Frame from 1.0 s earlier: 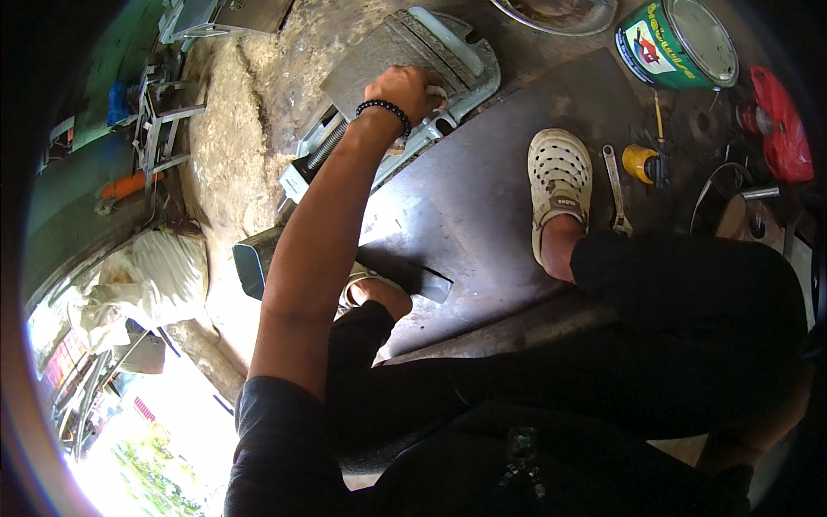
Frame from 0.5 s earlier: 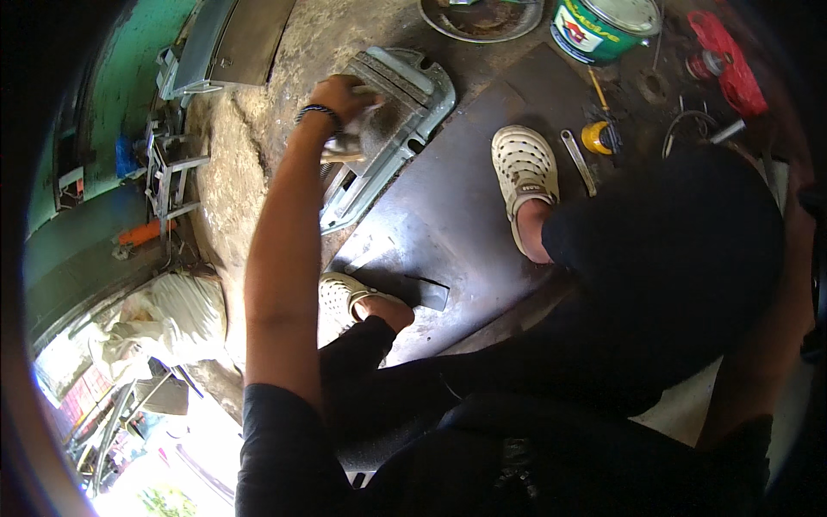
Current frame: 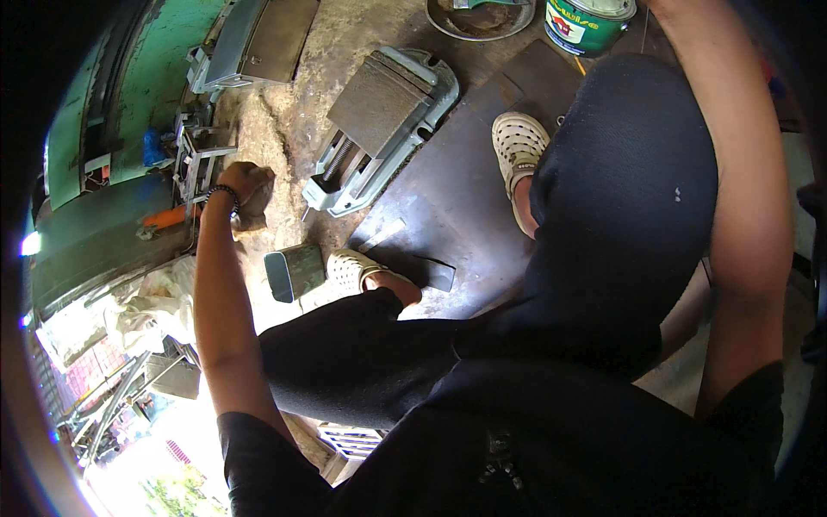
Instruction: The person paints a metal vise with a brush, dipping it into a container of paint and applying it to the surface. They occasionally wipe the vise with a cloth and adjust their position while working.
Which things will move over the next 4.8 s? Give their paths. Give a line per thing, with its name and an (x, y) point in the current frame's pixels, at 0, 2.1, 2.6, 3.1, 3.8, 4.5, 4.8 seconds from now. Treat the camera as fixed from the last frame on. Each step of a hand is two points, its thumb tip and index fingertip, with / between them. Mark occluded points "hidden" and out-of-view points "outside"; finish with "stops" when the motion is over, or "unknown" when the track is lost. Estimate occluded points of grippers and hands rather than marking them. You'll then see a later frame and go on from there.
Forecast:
stained off-white cloth rag: (253, 207) (374, 100) (342, 120) (321, 164) (295, 233) (216, 325) (236, 400)
paintbrush coated in pale blue paint: hidden hidden hidden hidden hidden (251, 47) (236, 285)
left hand: (272, 176)/(258, 176) (411, 113)/(423, 104) (379, 134)/(387, 128) (271, 189)/(272, 186) (291, 191)/(297, 186) (178, 284)/(178, 274) (197, 404)/(192, 395)

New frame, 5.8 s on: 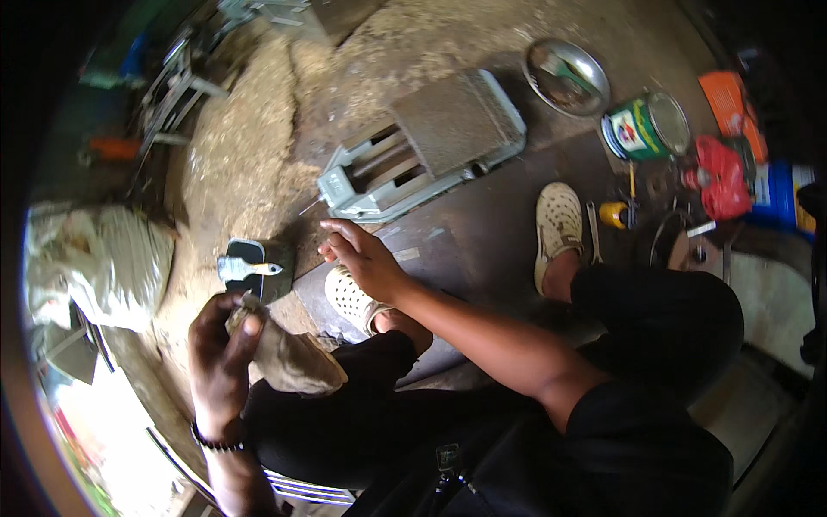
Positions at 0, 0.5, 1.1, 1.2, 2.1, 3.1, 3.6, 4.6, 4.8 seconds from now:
stained off-white cloth rag: (287, 355) (436, 230) (476, 225) (484, 223) (438, 263) (474, 187) (486, 202) (473, 181) (471, 175)
left hand: (255, 314)/(251, 298) (447, 188)/(431, 181) (473, 200)/(473, 206) (482, 206)/(481, 205) (457, 252)/(454, 255) (468, 202)/(462, 187) (480, 211)/(477, 191) (472, 200)/(472, 183) (466, 191)/(461, 182)
right hand: (327, 241)/(324, 227) (456, 192)/(444, 197) (494, 195)/(485, 193) (499, 190)/(486, 188) (461, 212)/(450, 217) (498, 174)/(490, 168) (508, 178)/(501, 173) (498, 167)/(494, 163) (500, 160)/(495, 158)

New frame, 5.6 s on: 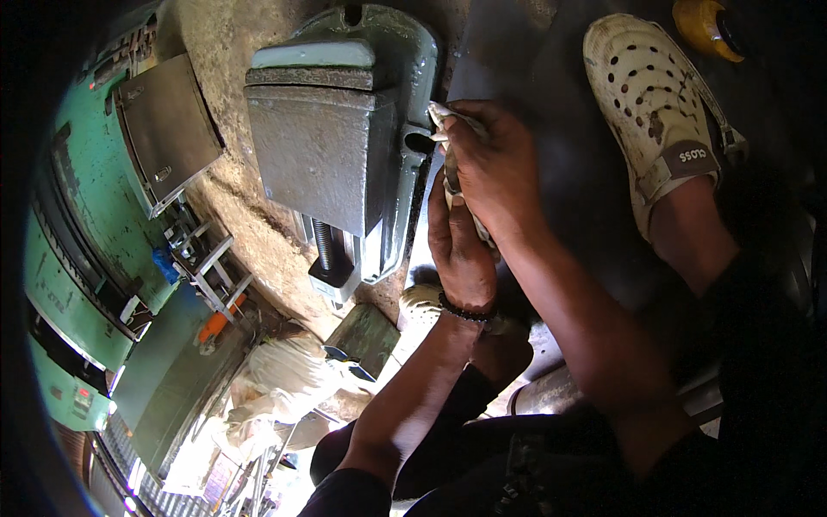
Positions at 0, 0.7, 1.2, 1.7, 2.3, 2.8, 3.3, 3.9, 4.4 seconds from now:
stained off-white cloth rag: (452, 171) (441, 152) (484, 121) (486, 115) (459, 136) (442, 156) (527, 160) (530, 200) (523, 204)
left hand: (456, 200)/(454, 170) (433, 147)/(425, 120) (452, 130)/(453, 100) (461, 141)/(460, 106) (446, 139)/(433, 107) (442, 177)/(429, 137) (508, 182)/(501, 142) (528, 208)/(465, 146) (470, 172)/(519, 155)
right hand: (448, 121)/(444, 118) (412, 76)/(418, 89) (406, 82)/(412, 93) (413, 68)/(412, 86) (405, 72)/(406, 84) (388, 81)/(385, 94) (505, 95)/(496, 97) (503, 131)/(500, 125) (503, 102)/(490, 116)

